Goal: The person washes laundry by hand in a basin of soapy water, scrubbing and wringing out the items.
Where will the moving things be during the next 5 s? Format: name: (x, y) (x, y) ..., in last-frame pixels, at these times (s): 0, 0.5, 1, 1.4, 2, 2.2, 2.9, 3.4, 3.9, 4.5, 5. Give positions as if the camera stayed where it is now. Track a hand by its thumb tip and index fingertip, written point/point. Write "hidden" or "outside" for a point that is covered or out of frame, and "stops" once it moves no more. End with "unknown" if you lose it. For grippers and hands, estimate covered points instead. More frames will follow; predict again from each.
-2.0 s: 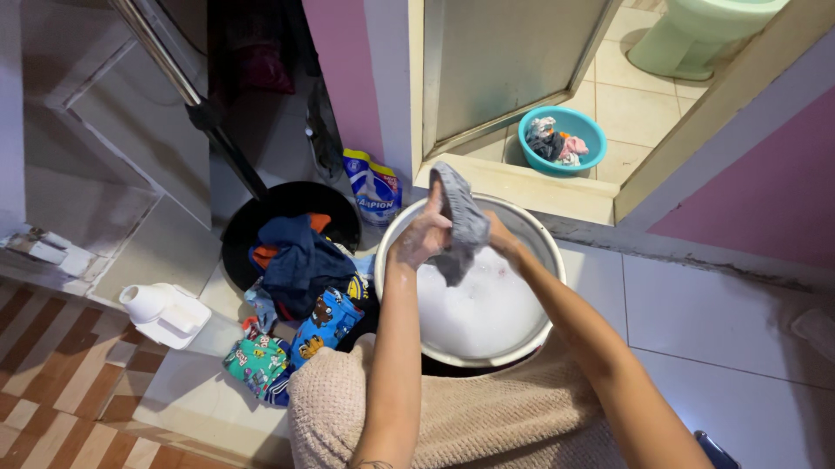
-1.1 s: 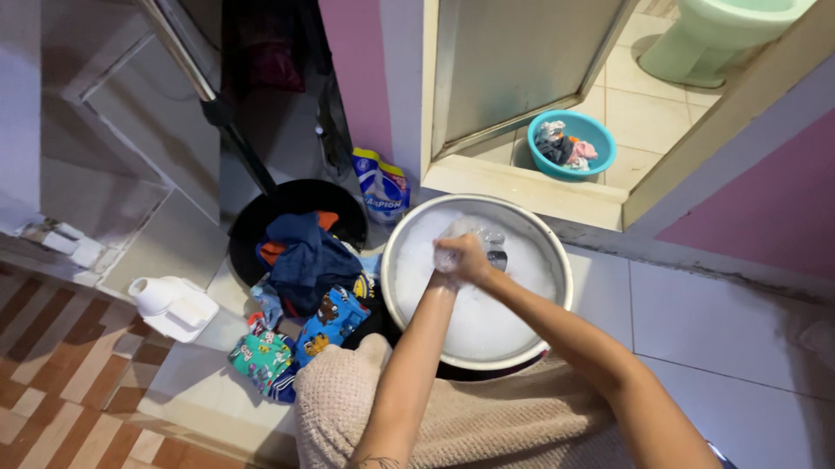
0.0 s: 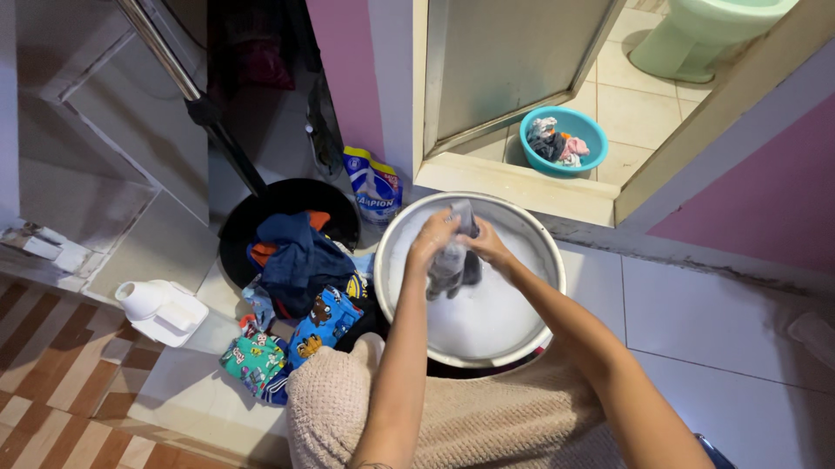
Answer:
gray garment with black lettering: (455, 255) (454, 223) (462, 251) (477, 264) (450, 248) (449, 250) (462, 248) (479, 237) (445, 230) (452, 253) (470, 253)
left hand: (456, 219)/(456, 214) (412, 202)/(440, 197) (449, 214)/(467, 214) (484, 229)/(488, 231) (447, 213)/(462, 215) (429, 209)/(445, 213) (455, 218)/(467, 215) (475, 234)/(477, 231) (411, 194)/(431, 202) (440, 216)/(458, 217) (476, 225)/(480, 229)
right hand: (454, 238)/(453, 220) (472, 201)/(470, 192) (450, 230)/(450, 227) (480, 198)/(486, 204) (468, 221)/(455, 223) (476, 212)/(468, 215) (439, 252)/(433, 242) (519, 166)/(513, 186) (472, 232)/(469, 226) (433, 233)/(438, 225) (473, 217)/(476, 200)

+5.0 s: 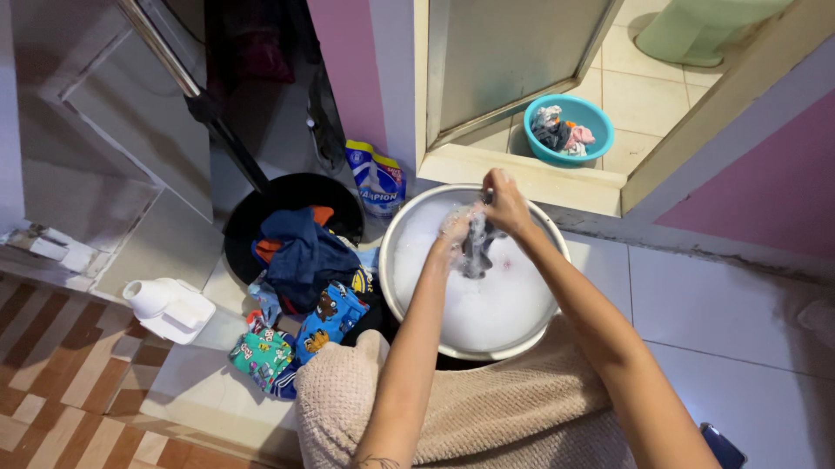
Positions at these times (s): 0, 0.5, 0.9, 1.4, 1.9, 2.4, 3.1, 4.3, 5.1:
gray garment with black lettering: (476, 241) (457, 269) (468, 238) (463, 234) (478, 241) (461, 222) (494, 241) (450, 226) (465, 223)
left hand: (482, 213)/(486, 217) (471, 233)/(468, 232) (462, 198)/(463, 196) (423, 196)/(449, 192) (487, 190)/(486, 193) (477, 187)/(463, 169) (449, 208)/(465, 205) (445, 191)/(459, 187) (441, 186)/(458, 185)
right hand: (478, 205)/(482, 187) (447, 258)/(440, 236) (464, 242)/(454, 219) (448, 225)/(456, 208) (486, 225)/(466, 184) (459, 242)/(450, 217) (456, 227)/(451, 218) (466, 227)/(461, 204) (467, 201)/(467, 199)

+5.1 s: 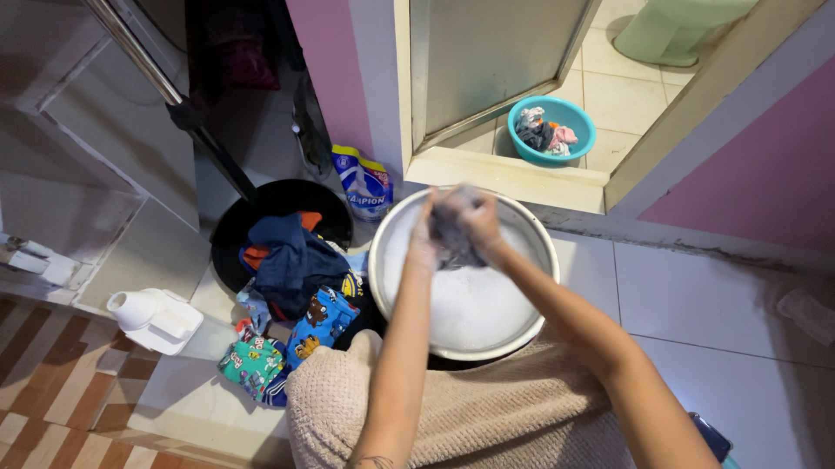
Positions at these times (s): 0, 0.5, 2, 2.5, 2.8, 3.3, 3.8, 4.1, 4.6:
gray garment with black lettering: (454, 228) (456, 241) (456, 218) (458, 232) (459, 238) (456, 235) (459, 250) (459, 251) (465, 222)
left hand: (428, 193)/(446, 192) (449, 205)/(468, 216) (431, 197)/(457, 189) (430, 209)/(448, 203) (447, 219)/(467, 215) (443, 214)/(467, 216) (424, 208)/(456, 215) (451, 220)/(461, 216) (454, 236)/(458, 227)
right hand: (455, 207)/(455, 205) (444, 236)/(444, 231) (464, 222)/(457, 226) (459, 216)/(460, 204) (451, 236)/(453, 223) (456, 224)/(458, 210) (467, 218)/(462, 200) (462, 219)/(452, 208) (478, 184)/(476, 179)

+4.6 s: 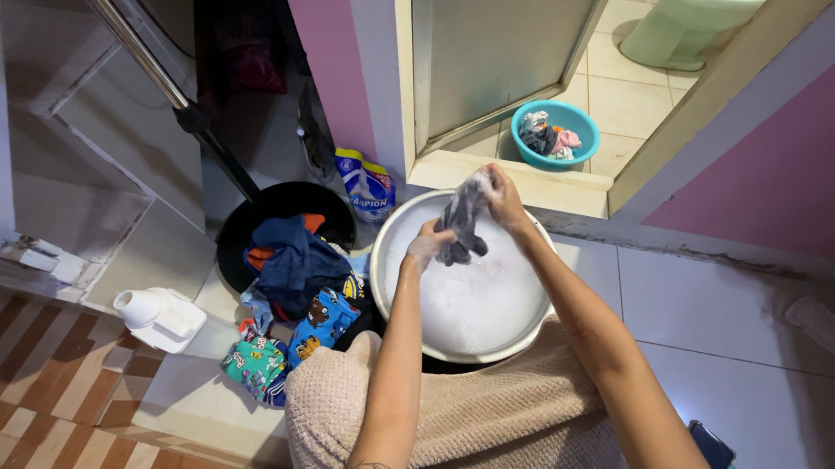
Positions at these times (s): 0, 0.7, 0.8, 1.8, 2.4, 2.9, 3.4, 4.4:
gray garment with black lettering: (465, 220) (448, 225) (444, 228) (460, 244) (459, 252) (462, 226) (442, 224) (445, 221)
left hand: (453, 234)/(457, 225) (437, 223)/(437, 224) (437, 219)/(436, 218) (457, 211)/(468, 212) (465, 214)/(473, 211) (436, 213)/(444, 205) (437, 207)/(440, 201) (409, 198)/(412, 196)
right hand: (478, 182)/(476, 177) (470, 192)/(470, 187) (461, 210)/(461, 199) (441, 243)/(436, 236) (447, 218)/(447, 210) (495, 167)/(502, 187) (461, 203)/(459, 191) (482, 198)/(475, 193)

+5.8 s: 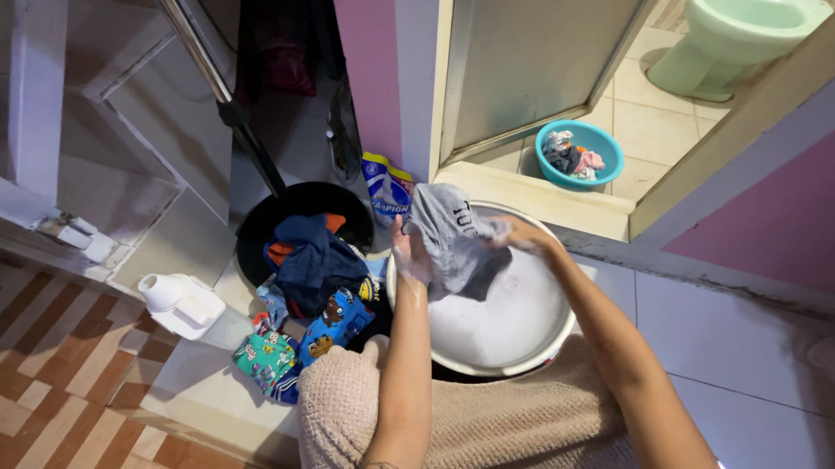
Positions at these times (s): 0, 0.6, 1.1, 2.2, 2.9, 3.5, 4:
gray garment with black lettering: (454, 240) (470, 259) (480, 233) (483, 254) (482, 237) (493, 265) (461, 267)
left hand: (397, 216)/(425, 201) (455, 216)/(472, 219) (445, 208)/(469, 209) (461, 253)/(456, 248) (444, 217)/(455, 220) (473, 236)/(490, 245) (469, 226)/(470, 228)
right hand: (487, 244)/(478, 223) (451, 238)/(451, 229) (519, 186)/(520, 193) (502, 222)/(508, 221) (514, 195)/(522, 195) (457, 254)/(456, 242) (479, 220)/(476, 225)

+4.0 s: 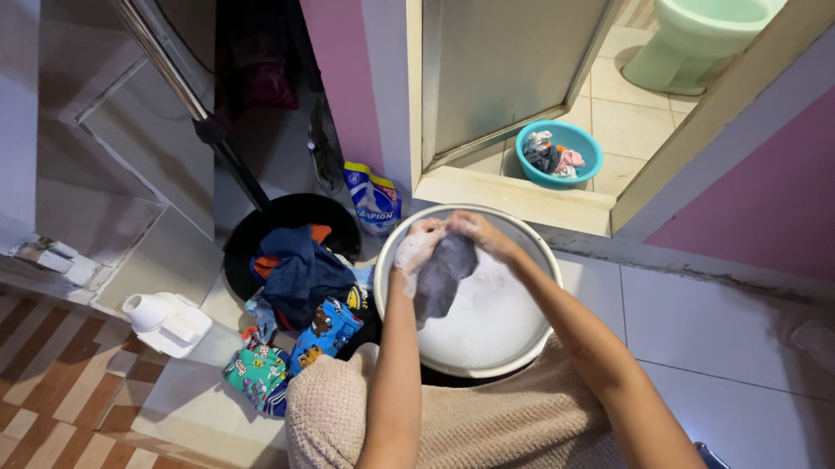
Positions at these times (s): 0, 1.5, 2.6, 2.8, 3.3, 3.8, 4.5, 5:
gray garment with black lettering: (444, 272) (453, 273) (456, 268) (446, 263) (447, 251) (444, 262) (455, 252) (439, 252)
left hand: (448, 231)/(450, 232) (446, 226)/(454, 226) (443, 243)/(457, 238) (440, 235)/(453, 233) (393, 206)/(404, 207) (420, 246)/(444, 232) (433, 232)/(452, 225) (415, 231)/(428, 227)
right hand: (457, 224)/(455, 229) (475, 202)/(463, 212) (429, 266)/(429, 253) (442, 242)/(444, 225) (485, 252)/(479, 228) (424, 261)/(426, 255) (467, 206)/(474, 209) (473, 238)/(479, 236)

